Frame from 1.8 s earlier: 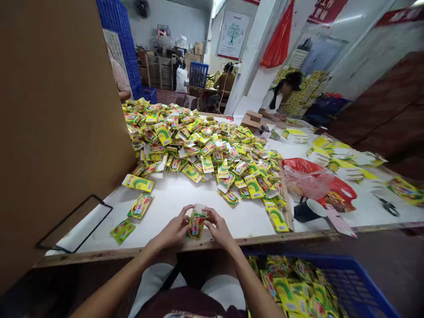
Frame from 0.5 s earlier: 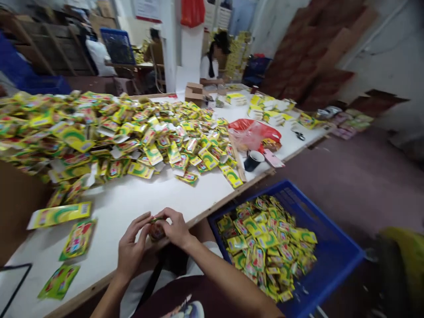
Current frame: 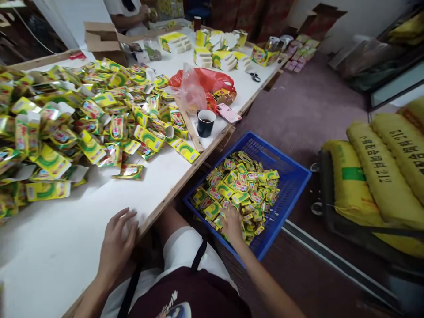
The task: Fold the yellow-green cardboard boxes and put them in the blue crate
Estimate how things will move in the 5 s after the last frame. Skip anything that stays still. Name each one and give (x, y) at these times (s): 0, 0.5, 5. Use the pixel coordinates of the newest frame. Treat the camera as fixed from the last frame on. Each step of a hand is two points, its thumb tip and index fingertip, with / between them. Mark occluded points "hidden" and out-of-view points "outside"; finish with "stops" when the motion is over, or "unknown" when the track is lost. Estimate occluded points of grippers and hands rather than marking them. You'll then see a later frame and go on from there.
left hand: (136, 224)/(135, 216) (150, 211)/(147, 203) (171, 201)/(175, 187)
right hand: (223, 214)/(219, 207) (223, 201)/(218, 193) (204, 206)/(201, 208)

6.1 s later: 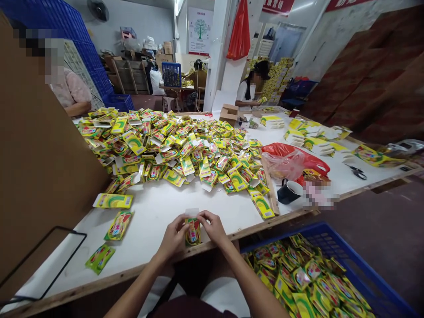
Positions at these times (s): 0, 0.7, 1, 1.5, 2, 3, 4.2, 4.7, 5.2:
yellow-green cardboard box: (193, 231) (189, 234) (209, 233) hidden hidden hidden hidden hidden hidden
yellow-green cardboard box: (174, 178) (174, 178) (174, 178) (188, 198) (187, 235) (187, 235) hidden hidden hidden
yellow-green cardboard box: hidden hidden hidden hidden (177, 185) (177, 185) (176, 183) (191, 215) (188, 232)
left hand: (190, 225)/(192, 219) (187, 221)/(189, 221) (183, 213)/(186, 207) (186, 203)/(190, 198) (182, 237)/(179, 225) (186, 222)/(188, 220) (174, 199)/(182, 189) (192, 221)/(189, 203) (186, 227)/(189, 222)
right hand: (199, 218)/(197, 219) (191, 217)/(188, 220) (216, 223)/(213, 225) (219, 233)/(217, 227) (197, 239)/(195, 233) (190, 220)/(189, 222) (245, 231)/(246, 234) (194, 224)/(197, 216) (196, 222)/(194, 221)

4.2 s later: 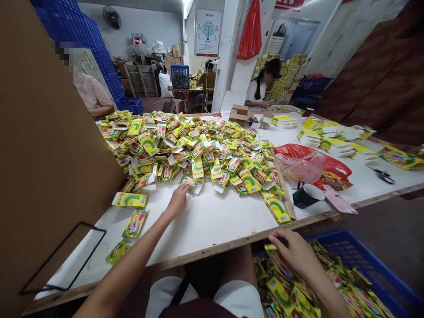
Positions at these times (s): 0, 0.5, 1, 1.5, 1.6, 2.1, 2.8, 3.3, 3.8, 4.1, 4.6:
yellow-green cardboard box: (191, 184) (207, 217) (205, 233) (202, 238) (201, 237) (242, 240) hidden hidden hidden hidden hidden
yellow-green cardboard box: (197, 168) (197, 168) (197, 168) (197, 168) (197, 168) (197, 168) (205, 235) (209, 239) (207, 238) (206, 236) (244, 243)
left hand: (187, 199)/(195, 190) (206, 222)/(203, 204) (201, 228)/(204, 223) (198, 225)/(199, 222) (198, 222)/(198, 221) (197, 203)/(201, 196) (200, 241)/(209, 232) (203, 243)/(212, 239) (205, 227)/(207, 225) (203, 222)/(205, 222) (202, 211)/(208, 202)
right hand: (263, 235)/(263, 239) (209, 225)/(212, 218) (211, 224)/(208, 222) (203, 222)/(200, 221) (203, 220)/(200, 220) (246, 229)/(242, 230) (216, 239)/(214, 232) (218, 245)/(213, 237) (211, 226)/(207, 224) (208, 219)/(206, 222) (246, 230)/(242, 231)

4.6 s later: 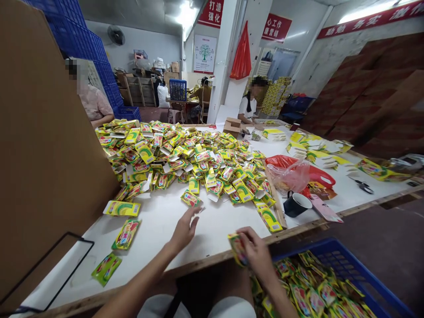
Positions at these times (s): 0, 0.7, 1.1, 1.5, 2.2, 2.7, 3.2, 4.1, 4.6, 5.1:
yellow-green cardboard box: (191, 200) (197, 243) (198, 243) (196, 245) (197, 245) hidden hidden hidden hidden hidden
yellow-green cardboard box: hidden hidden hidden (184, 197) (184, 197) (182, 204) (205, 236) (201, 248) (193, 244) (192, 241)
left hand: (197, 217)/(203, 208) (196, 234)/(195, 231) (194, 230)/(197, 225) (195, 230)/(198, 229) (195, 232)/(197, 230) (177, 210)/(190, 199) (196, 248)/(190, 232) (189, 262)/(196, 253) (192, 228)/(195, 224) (193, 226)/(194, 227)
right hand: (239, 235)/(236, 237) (203, 234)/(204, 227) (203, 226)/(201, 226) (199, 228)/(198, 230) (198, 229)/(196, 231) (271, 246)/(271, 250) (207, 246)/(207, 243) (211, 261)/(207, 256) (199, 226)/(197, 224) (197, 224)/(197, 226)

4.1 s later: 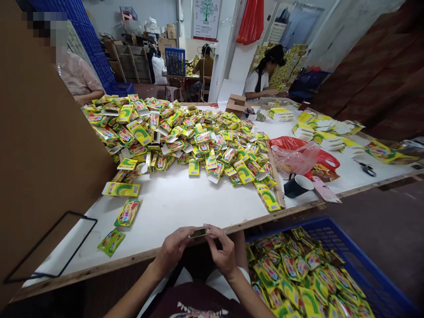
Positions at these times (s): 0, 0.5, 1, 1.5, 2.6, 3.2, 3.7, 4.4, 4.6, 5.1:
yellow-green cardboard box: (199, 233) (191, 227) (190, 224) (193, 224) hidden hidden hidden hidden hidden hidden
yellow-green cardboard box: (194, 168) (194, 168) (194, 168) (194, 168) (201, 194) (198, 223) (199, 227) (194, 223) (193, 222) (262, 240)
left hand: (188, 240)/(195, 232) (191, 209)/(194, 205) (192, 206)/(193, 207) (193, 205)/(194, 208) (201, 199)/(200, 192) (192, 227)/(194, 218) (192, 233)/(198, 225) (191, 211)/(194, 209) (191, 207)/(193, 208) (181, 169)/(177, 161)
right hand: (210, 238)/(206, 234) (198, 207)/(196, 205) (196, 205)/(196, 207) (197, 204)/(197, 207) (217, 212)/(219, 206) (207, 225)/(207, 218) (207, 230)/(202, 224) (197, 208)/(194, 209) (196, 206)/(194, 208) (259, 222)/(258, 224)

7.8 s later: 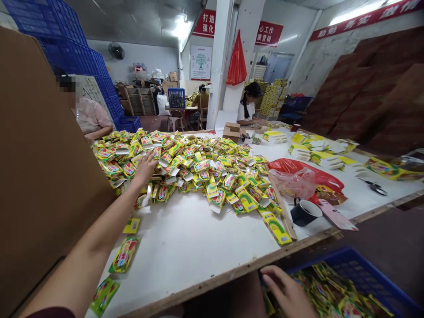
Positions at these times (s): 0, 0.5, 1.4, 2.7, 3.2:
yellow-green cardboard box: (152, 156) (197, 254) (200, 266) hidden hidden
yellow-green cardboard box: hidden (162, 195) (162, 195) (160, 191) (205, 227)
left hand: (157, 167)/(162, 164) (195, 256)/(193, 241) (195, 251)/(198, 249) (172, 198)/(176, 191) (199, 246)/(206, 230)
right hand: (267, 277)/(263, 277) (206, 255)/(207, 242) (204, 247)/(202, 249) (286, 273)/(285, 275) (214, 262)/(219, 236)

